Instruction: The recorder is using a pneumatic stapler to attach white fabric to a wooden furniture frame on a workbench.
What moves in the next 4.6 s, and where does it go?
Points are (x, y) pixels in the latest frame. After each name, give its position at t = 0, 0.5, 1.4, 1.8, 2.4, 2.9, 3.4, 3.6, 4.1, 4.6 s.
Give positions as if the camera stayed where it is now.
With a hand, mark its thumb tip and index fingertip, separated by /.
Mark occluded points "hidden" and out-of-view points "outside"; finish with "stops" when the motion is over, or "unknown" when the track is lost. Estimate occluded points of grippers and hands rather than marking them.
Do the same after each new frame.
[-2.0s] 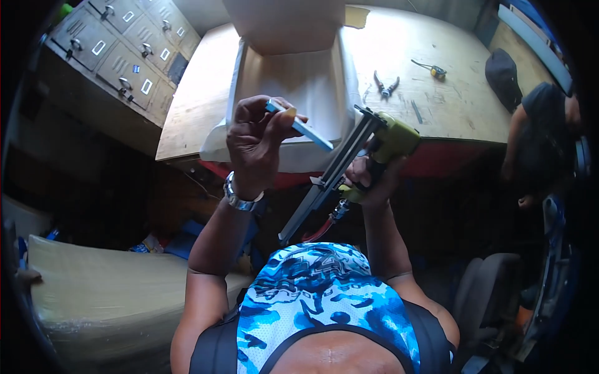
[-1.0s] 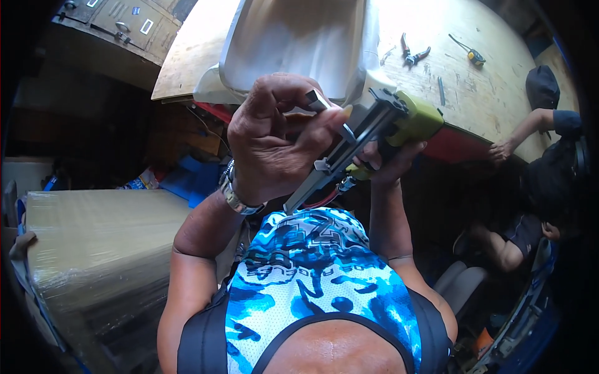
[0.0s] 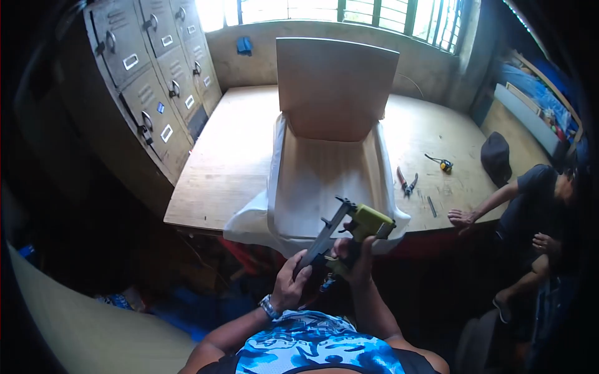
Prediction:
green pneumatic stapler: (354, 231) (352, 208) (362, 177) (339, 159) (321, 92) (263, 80) (266, 105) (266, 108) (274, 77) (281, 83)
white upholstery fabric: (255, 219) (255, 219) (289, 208) (295, 203) (302, 195) (313, 196) (317, 195) (325, 204) (313, 204) (310, 211)
left hand: (308, 268)/(307, 251) (334, 224)/(330, 227) (284, 118)/(283, 117) (285, 111)/(287, 117) (286, 121)/(288, 124) (291, 120)/(297, 122) (296, 121)/(300, 125) (304, 128)/(307, 131) (290, 124)/(294, 133) (288, 128)/(290, 136)
right hand: (377, 237)/(345, 224) (334, 225)/(337, 221) (346, 187)/(359, 191) (321, 167)/(340, 170) (322, 108)/(312, 100) (256, 82)/(276, 78) (264, 109)/(280, 98) (263, 112)/(280, 100) (269, 83)/(291, 77) (278, 88)/(298, 86)

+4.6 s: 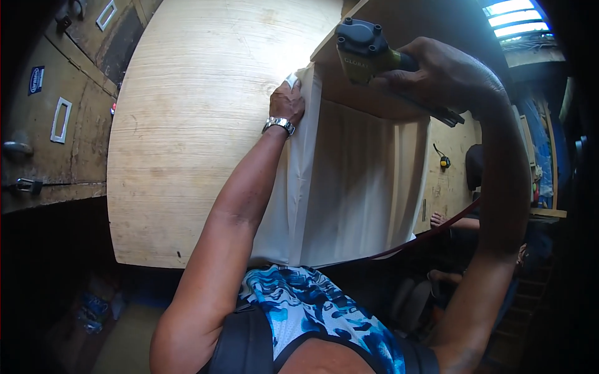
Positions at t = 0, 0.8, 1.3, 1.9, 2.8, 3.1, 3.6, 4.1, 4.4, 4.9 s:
green pneumatic stapler: (367, 56) (279, 52) (273, 63) (272, 87) (284, 74) (278, 106) (278, 121) (275, 185) (337, 264) (339, 273)
white upholstery fabric: (292, 178) (314, 184) (320, 189) (321, 196) (314, 198) (313, 205) (316, 208) (308, 159) (378, 231) (378, 231)
left hand: (297, 81)/(292, 88) (305, 91)/(305, 93) (311, 88)/(311, 94) (316, 101)/(309, 107) (305, 112)/(304, 119) (305, 128)/(304, 133) (320, 134)/(309, 128) (297, 117)/(295, 123) (278, 99)/(274, 90) (264, 121)/(261, 92)
right hand: (372, 84)/(400, 85) (281, 69)/(325, 56) (277, 77)/(319, 60) (273, 103)/(313, 87) (287, 92)/(333, 77) (279, 124)/(317, 107) (280, 141)/(315, 121) (286, 206)/(320, 190) (338, 283)/(354, 266) (337, 288)/(341, 279)

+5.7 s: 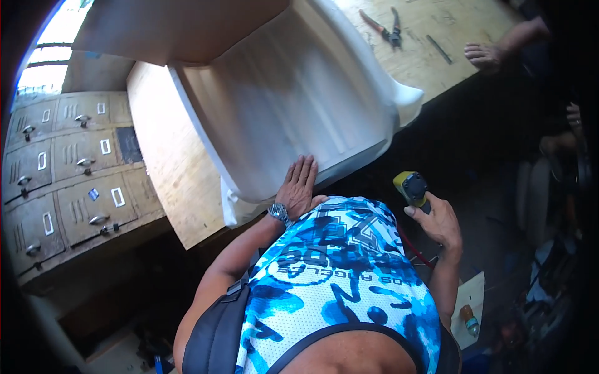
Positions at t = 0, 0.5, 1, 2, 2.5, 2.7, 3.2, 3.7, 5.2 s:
green pneumatic stapler: (413, 191) (437, 202) (421, 200) (413, 182) (423, 169) (428, 155) (449, 141) (400, 102) (460, 128)
white upholstery fabric: (402, 101) (402, 101) (381, 61) (390, 82) (382, 80) (386, 77) (385, 52) (389, 39) (414, 36)
left hand: (328, 198)/(314, 161) (424, 112)/(436, 83) (377, 42)/(366, 37) (353, 51)/(358, 45) (355, 46)/(375, 48) (361, 45)/(375, 43) (373, 35)/(369, 28) (376, 36)/(374, 24) (395, 20)/(392, 15)
right hand: (410, 209)/(420, 198) (423, 214)/(433, 208) (411, 208)/(411, 211) (404, 194)/(405, 189) (409, 190)/(413, 185) (412, 179)/(417, 172) (470, 144)/(447, 131) (427, 98)/(396, 91) (481, 137)/(444, 125)

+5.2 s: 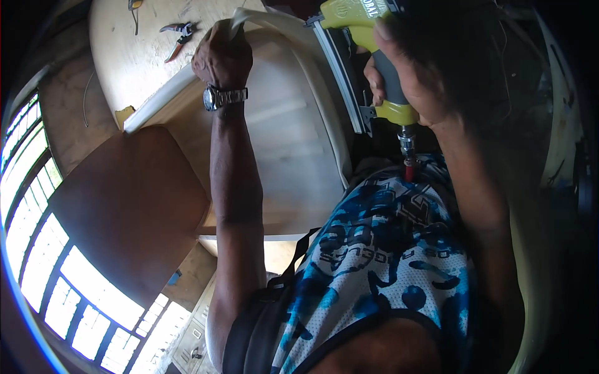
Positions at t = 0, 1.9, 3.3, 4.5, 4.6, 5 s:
green pneumatic stapler: (367, 47) (340, 38) (405, 140) (358, 138) (360, 139) (346, 140)
white upholstery fabric: (257, 21) (265, 27) (337, 104) (328, 176) (329, 175) (329, 170)
left hand: (240, 25)/(235, 25) (263, 9)/(266, 7) (319, 102)/(311, 102) (331, 157)/(329, 152) (334, 154)/(333, 147) (355, 143)/(354, 137)
right hand: (383, 39)/(361, 52) (335, 14)/(332, 39) (422, 155)/(417, 154) (350, 113)/(373, 155) (353, 113)/(376, 156) (344, 111)/(371, 154)

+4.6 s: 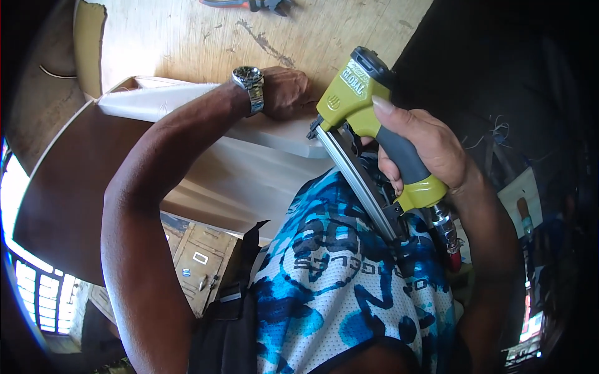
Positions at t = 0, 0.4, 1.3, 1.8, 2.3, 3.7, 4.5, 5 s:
green pneumatic stapler: (368, 126) (357, 124) (378, 122) (357, 116) (357, 114) (449, 153) (405, 130) (404, 126)
white upholstery fabric: (285, 131) (288, 127) (274, 103) (271, 105) (275, 117) (323, 122) (315, 116) (316, 119)
left hand: (298, 110)/(300, 101) (331, 108)/(330, 100) (276, 79)/(266, 79) (281, 72)/(265, 70) (281, 90)/(265, 88) (345, 121)/(315, 104) (337, 96)/(314, 84) (333, 95)/(327, 85)
right hand: (381, 99)/(373, 148) (382, 97)/(376, 149) (412, 103)/(387, 150) (383, 95)/(368, 143) (388, 87)/(364, 142) (488, 164)/(441, 168) (433, 120)/(403, 153) (430, 117)/(407, 153)

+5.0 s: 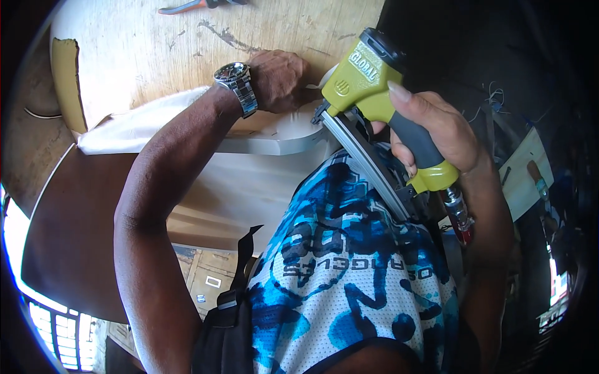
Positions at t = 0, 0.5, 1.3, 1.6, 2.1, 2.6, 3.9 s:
green pneumatic stapler: (374, 105) (367, 104) (402, 128) (372, 108) (358, 98) (368, 97) (338, 10)
white upholstery fabric: (290, 122) (283, 121) (317, 89) (305, 92) (298, 92) (295, 98) (232, 142)
left hand: (304, 94)/(297, 85) (310, 96)/(302, 81) (295, 103)/(289, 90) (289, 101)/(284, 88) (300, 81)/(289, 71) (299, 61)/(295, 48) (277, 121)/(246, 119)
right hand: (399, 86)/(387, 135) (396, 82)/(382, 141) (431, 125)/(399, 147) (397, 100)/(371, 129) (377, 80)/(353, 102) (387, 76)/(375, 110) (342, 25)/(349, 18)

